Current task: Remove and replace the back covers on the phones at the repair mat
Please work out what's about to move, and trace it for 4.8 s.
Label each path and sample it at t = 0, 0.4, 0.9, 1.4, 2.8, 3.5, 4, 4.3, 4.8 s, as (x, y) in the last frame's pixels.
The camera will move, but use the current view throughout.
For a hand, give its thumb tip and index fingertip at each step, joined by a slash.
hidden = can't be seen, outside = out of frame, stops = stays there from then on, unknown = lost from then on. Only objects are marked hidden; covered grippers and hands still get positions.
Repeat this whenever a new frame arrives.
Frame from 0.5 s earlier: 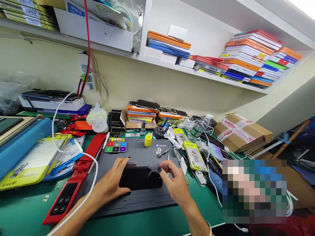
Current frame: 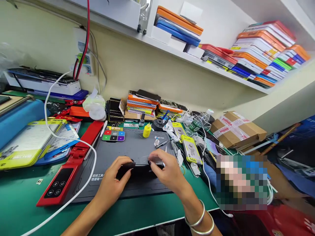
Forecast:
black phone with round camera module: (139, 168) (138, 173) (136, 173) (134, 170) (136, 166) stops
thin clear plastic pry card: (144, 161) (141, 166) (138, 166) (138, 164) (145, 148) stops
small yellow squeeze bottle: (147, 130) (147, 130) (147, 130) (147, 130) (148, 129) (160, 153) (161, 152) (162, 153) (155, 130)
left hand: (130, 168)/(132, 163) (131, 165)/(130, 169) (131, 165)/(131, 166) (130, 164)/(132, 164) (129, 143)/(129, 146) stops
right hand: (153, 162)/(149, 160) (149, 165)/(146, 166) (146, 166)/(142, 168) (143, 166)/(140, 169) (146, 132)/(149, 126) (158, 158)/(157, 149) (160, 157)/(159, 150) (161, 157)/(159, 150) (154, 131)/(154, 128)

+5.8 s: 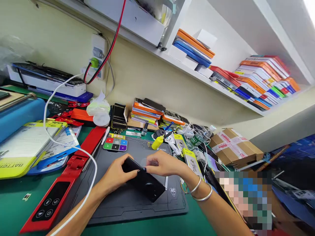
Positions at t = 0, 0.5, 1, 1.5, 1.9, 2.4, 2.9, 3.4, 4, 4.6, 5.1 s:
left hand: (138, 170)/(134, 165) (137, 171)/(130, 168) (136, 170)/(130, 166) (135, 170)/(130, 166) (135, 169)/(135, 161) (136, 167)/(135, 158) (136, 164)/(133, 160) (136, 163)/(137, 159) (137, 173)/(136, 159) (137, 173)/(128, 167) (137, 175)/(126, 169)
right hand: (147, 169)/(152, 172) (143, 165)/(149, 172) (140, 162)/(147, 170) (137, 159)/(144, 166) (131, 155)/(139, 161) (128, 152)/(137, 159) (125, 151)/(134, 158) (131, 155)/(137, 161) (128, 160)/(133, 164) (152, 178)/(161, 180) (157, 183)/(166, 183)

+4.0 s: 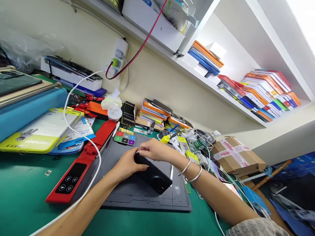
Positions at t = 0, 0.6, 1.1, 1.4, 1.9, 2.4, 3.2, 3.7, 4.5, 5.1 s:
thin clear plastic pry card: hidden hidden hidden hidden hidden hidden hidden hidden (176, 189) (180, 197)
left hand: (147, 166)/(145, 153) (147, 166)/(138, 160) (147, 167)/(136, 161) (149, 158)/(141, 161) (145, 157)/(141, 158) stops
right hand: (139, 152)/(144, 156) (161, 172)/(169, 174) (166, 177)/(173, 178) (170, 188)/(173, 191) (169, 185)/(175, 190) (170, 187)/(177, 191) (173, 189)/(183, 194) (172, 187)/(180, 190) (167, 184)/(172, 196) (173, 188)/(175, 204)

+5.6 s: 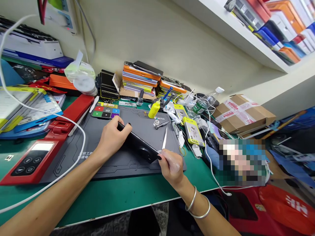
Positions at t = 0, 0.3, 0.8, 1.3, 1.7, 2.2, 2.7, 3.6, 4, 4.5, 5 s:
black phone with round camera module: (138, 144) (138, 144) (138, 143) (138, 143) (137, 144) (138, 145) (135, 141) (130, 137) (129, 135) (129, 136) (130, 137)
thin clear plastic pry card: (170, 162) (170, 164) (169, 164) (169, 164) (169, 167) (168, 164) (166, 152) (156, 130) stops
small yellow squeeze bottle: (154, 109) (154, 109) (154, 109) (154, 109) (154, 109) (154, 109) (154, 109) (186, 124) (176, 147) (175, 144) (169, 116)
left hand: (128, 125)/(122, 127) (129, 125)/(122, 127) (128, 124)/(123, 127) (128, 125)/(122, 127) (127, 125)/(122, 128) (129, 125)/(123, 128) (122, 123)/(116, 127) (123, 120)/(115, 123) (119, 118)/(114, 122) (120, 118)/(115, 122) (121, 118)/(115, 122)
right hand: (160, 154)/(164, 168) (160, 155)/(165, 168) (160, 155)/(165, 169) (158, 156)/(168, 168) (157, 159)/(168, 169) (158, 160)/(163, 173) (157, 153)/(166, 163) (181, 125)/(183, 117) (172, 152)/(172, 148) (170, 147)/(175, 151) (167, 116)/(167, 111)

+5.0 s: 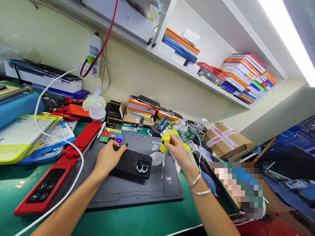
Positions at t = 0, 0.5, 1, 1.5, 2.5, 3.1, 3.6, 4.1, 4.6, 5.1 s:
black phone with round camera module: (131, 163) (133, 168) (142, 175) (142, 175) (132, 170) (134, 172) (133, 170) (133, 167) (130, 158) (126, 150)
thin clear plastic pry card: (157, 158) (161, 163) (161, 175) (154, 180) hidden hidden hidden hidden hidden hidden
small yellow squeeze bottle: (165, 142) (147, 136) stops
left hand: (125, 144)/(119, 148) (122, 148)/(118, 153) (137, 163)/(134, 166) (137, 161)/(134, 166) (146, 181)/(153, 176) (143, 181)/(152, 176) (149, 178)/(151, 174) (155, 165)/(151, 166) (125, 142)/(126, 141) (121, 134)/(123, 141)
right hand: (164, 143)/(163, 138) (159, 150)/(160, 151) (161, 175)/(162, 183) (154, 186)/(157, 188) (153, 182)/(153, 185) (153, 181)/(153, 184) (151, 184)/(150, 186) (156, 172)/(156, 177) (146, 149)/(149, 154) (134, 139)/(140, 142)

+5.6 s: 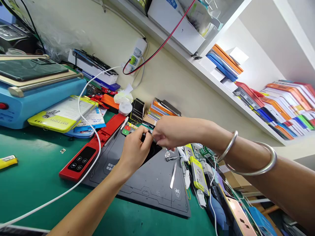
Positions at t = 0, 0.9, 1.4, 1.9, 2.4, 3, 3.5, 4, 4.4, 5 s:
black phone with round camera module: (152, 149) (148, 155) (141, 161) (140, 162) (140, 162) (144, 164) (164, 194) (157, 199) (159, 196) (155, 195)
thin clear plastic pry card: hidden (153, 142) (150, 144) (151, 146) (150, 146) (149, 145) (168, 182) (181, 208) (177, 195) (181, 199)
left hand: (149, 133)/(150, 139) (144, 136)/(141, 139) (142, 136)/(136, 141) (143, 136)/(134, 141) (142, 137)/(133, 142) (145, 142)/(139, 151) (165, 195)/(158, 184) (148, 205)/(154, 186) (152, 189)/(154, 182) (154, 201)/(162, 199)
right hand: (164, 140)/(171, 149) (162, 150)/(165, 153) (157, 147)/(158, 152) (156, 148)/(158, 154) (158, 148)/(158, 155) (162, 153)/(164, 159) (172, 186)/(169, 191) (186, 212)/(183, 213) (182, 197)/(180, 201) (183, 201)/(178, 203)

